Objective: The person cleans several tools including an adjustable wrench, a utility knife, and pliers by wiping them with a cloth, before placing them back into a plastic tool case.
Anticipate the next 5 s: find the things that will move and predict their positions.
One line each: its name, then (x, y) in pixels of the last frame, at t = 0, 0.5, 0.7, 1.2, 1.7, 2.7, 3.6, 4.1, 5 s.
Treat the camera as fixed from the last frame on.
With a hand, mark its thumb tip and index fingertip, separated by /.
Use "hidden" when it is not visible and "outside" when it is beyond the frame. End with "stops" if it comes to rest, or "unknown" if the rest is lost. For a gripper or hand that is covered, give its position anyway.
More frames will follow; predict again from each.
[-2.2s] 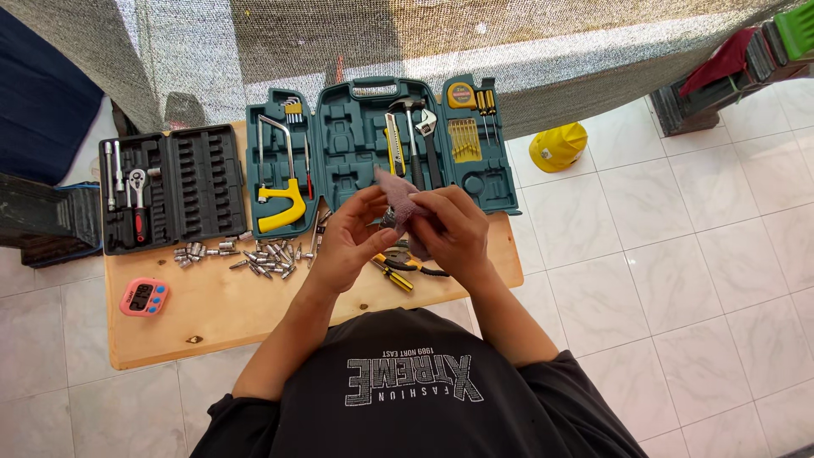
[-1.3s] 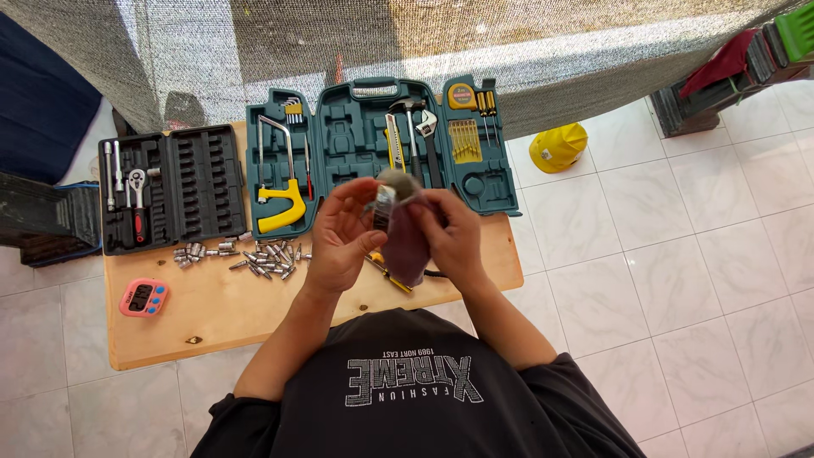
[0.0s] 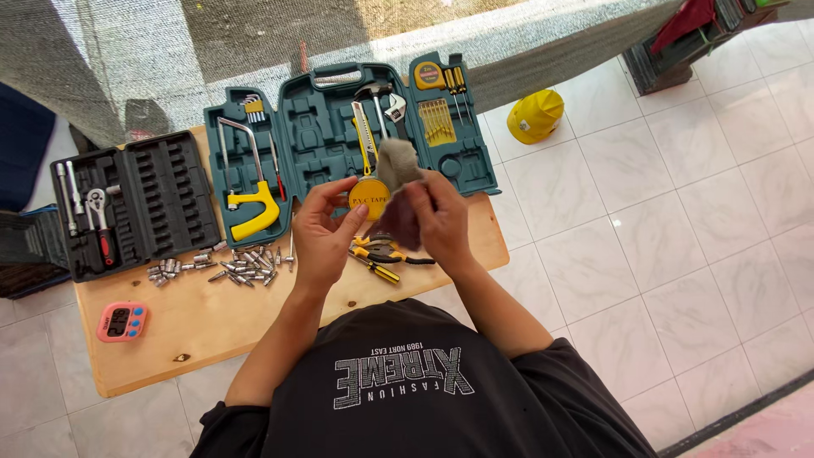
purple-grey cleaning cloth: (399, 188) (399, 209) (456, 177) (446, 156) (446, 154) (453, 195) (400, 217) (370, 206) (317, 194)
PVC tape roll with yellow label: (369, 198) (405, 218) (414, 204) (432, 178) (445, 158) (447, 169) stops
long-nose pliers with yellow-black handles: hidden hidden hidden hidden hidden hidden (358, 207) (351, 178) (330, 226)
left hand: (366, 209)/(356, 181) (390, 224)/(387, 206) (386, 225)/(379, 204) (385, 233)/(373, 204) (385, 237)/(373, 204) (376, 223)/(375, 197) (354, 194)/(347, 186) (330, 208)/(326, 187) (348, 229)/(353, 209)
right hand: (412, 182)/(407, 184) (405, 235)/(409, 212) (452, 197)/(461, 184) (446, 178)/(452, 165) (445, 168)/(449, 158) (453, 174)/(453, 170) (406, 193)/(398, 185) (377, 216)/(382, 206) (331, 225)/(316, 190)

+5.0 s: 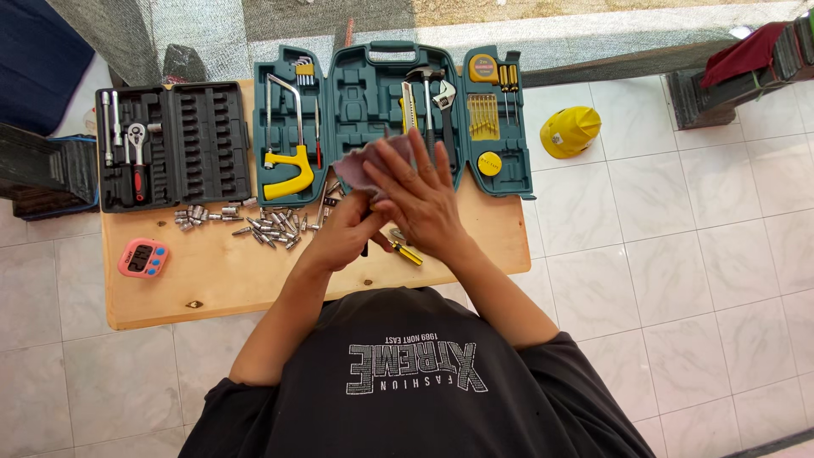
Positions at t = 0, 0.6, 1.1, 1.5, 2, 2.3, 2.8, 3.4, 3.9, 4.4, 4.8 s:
purple-grey cleaning cloth: (369, 165) (426, 157) (431, 162) (427, 166) (373, 187) (382, 191) (395, 207) (405, 221) (415, 173) (408, 161) (404, 149)
long-nose pliers with yellow-black handles: (369, 201) (388, 203) (400, 215) (379, 183) (345, 156) (339, 155) (362, 163) (342, 170) (339, 173) (376, 191) (392, 212)
left hand: (386, 206)/(393, 188) (387, 221)/(397, 200) (394, 229)/(402, 212) (380, 202)/(387, 180) (352, 175)/(350, 144) (345, 174)/(339, 142) (329, 181)/(351, 138) (343, 171)/(356, 152) (346, 169)/(350, 149) (389, 192)/(378, 170) (411, 221)/(408, 197)
right hand: (377, 199)/(369, 161) (459, 137)/(434, 132) (430, 138)/(428, 147) (422, 169)/(417, 166) (395, 197)/(380, 175) (409, 211)/(396, 183) (392, 198)/(378, 171) (386, 201)/(387, 186) (417, 181)/(416, 180) (418, 190)/(405, 164) (402, 166)/(404, 146)

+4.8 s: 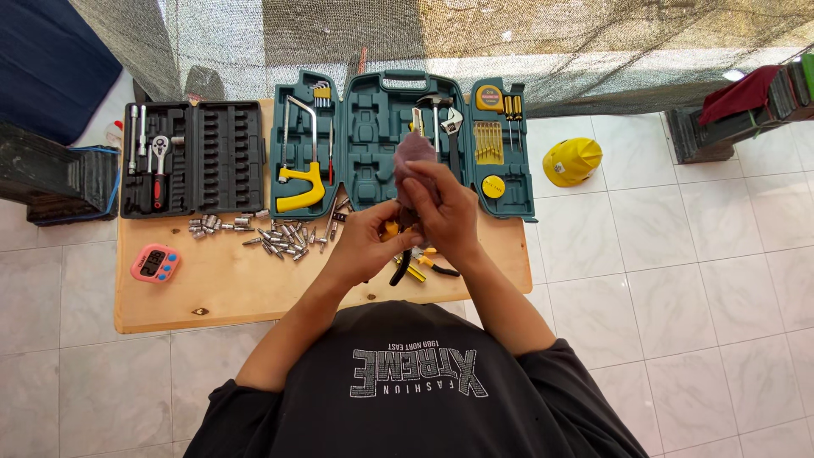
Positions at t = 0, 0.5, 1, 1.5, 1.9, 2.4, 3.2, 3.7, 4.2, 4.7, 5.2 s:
purple-grey cleaning cloth: (413, 168) (379, 180) (384, 222) (396, 233) (399, 236) (404, 236) (401, 253) (407, 253) (383, 235) (359, 240) (338, 250)
long-nose pliers with yellow-black handles: (399, 226) (374, 218) (364, 189) (371, 195) (370, 195) (376, 198) (377, 229) (386, 205) (359, 179) (337, 186) (319, 190)
left hand: (417, 236)/(415, 214) (370, 185)/(390, 204) (345, 176)/(371, 182) (360, 189)/(385, 186) (372, 195)/(389, 191) (387, 196)/(397, 190) (327, 225)/(396, 219) (383, 232)/(382, 195) (354, 222)/(360, 192) (328, 225)/(334, 196) (311, 236)/(321, 202)
right hand: (411, 183)/(414, 165) (393, 213)/(387, 168) (390, 231)/(384, 206) (395, 238)/(397, 211) (400, 240)/(400, 214) (399, 245)/(407, 210) (379, 288)/(408, 227) (413, 243)/(416, 215) (385, 221)/(390, 190) (360, 229)/(368, 199) (335, 236)/(347, 204)

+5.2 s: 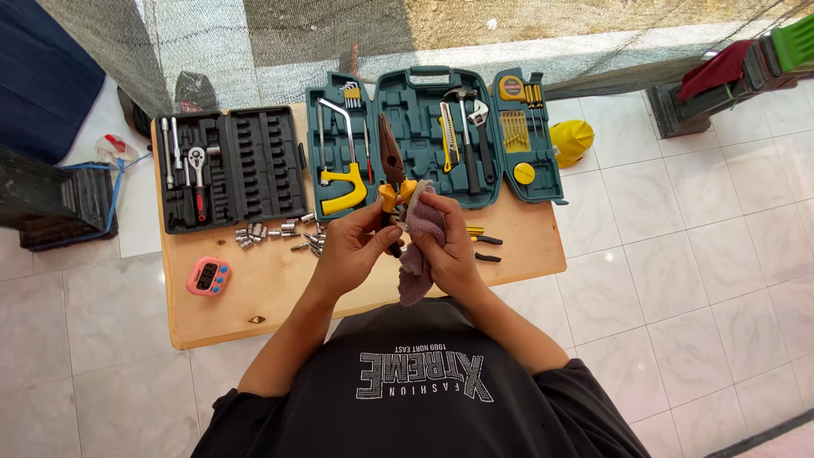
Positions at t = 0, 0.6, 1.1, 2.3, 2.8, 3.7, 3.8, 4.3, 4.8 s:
purple-grey cleaning cloth: (420, 242) (420, 258) (405, 270) (381, 221) (382, 260) (379, 269) (377, 271) (372, 224) (368, 196)
long-nose pliers with yellow-black handles: (397, 187) (399, 200) (376, 210) (331, 182) (331, 189) (320, 180) (321, 180) (301, 178) (327, 189)
left hand: (398, 231)/(399, 199) (398, 242)/(402, 214) (380, 240)/(389, 227) (314, 205)/(342, 174) (313, 206)/(346, 179) (301, 195)/(336, 165) (297, 193)/(331, 163) (305, 190)/(314, 145) (330, 205)/(346, 162)
right hand: (416, 229)/(423, 198) (414, 244)/(424, 211) (405, 249)/(401, 219) (383, 222)/(374, 211) (377, 229)/(371, 193) (381, 207)/(358, 213) (381, 213)/(354, 212) (361, 238)/(387, 238) (368, 202)/(369, 172)

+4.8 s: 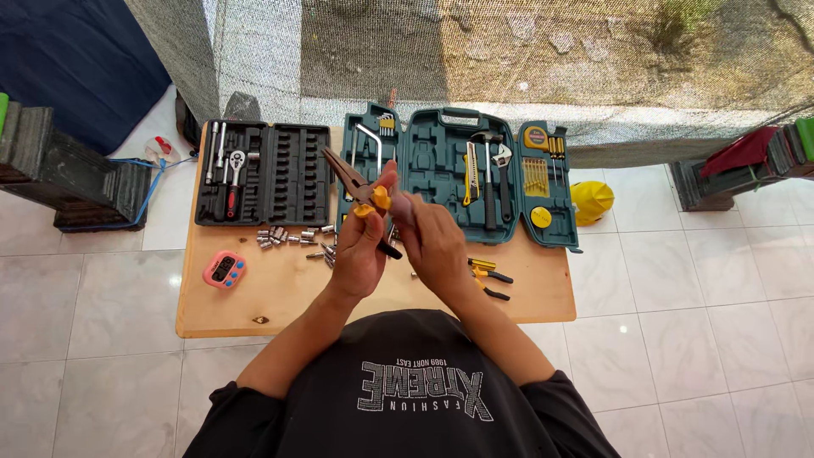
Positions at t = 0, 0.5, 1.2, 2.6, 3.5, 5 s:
purple-grey cleaning cloth: (402, 211) (414, 284) (406, 194) (426, 181) (436, 189) (423, 249)
long-nose pliers with yellow-black handles: (368, 198) (374, 200) (390, 218) (404, 204) (402, 217) (388, 199)
left hand: (369, 213)/(388, 178) (357, 210)/(398, 193) (401, 227)/(412, 211) (414, 228)/(395, 178) (419, 244)/(398, 227) (403, 211)/(399, 208)
right hand: (401, 217)/(407, 190) (412, 235)/(399, 253) (402, 195)/(401, 172) (419, 168)/(408, 162) (444, 162)/(454, 139) (402, 240)/(406, 221)

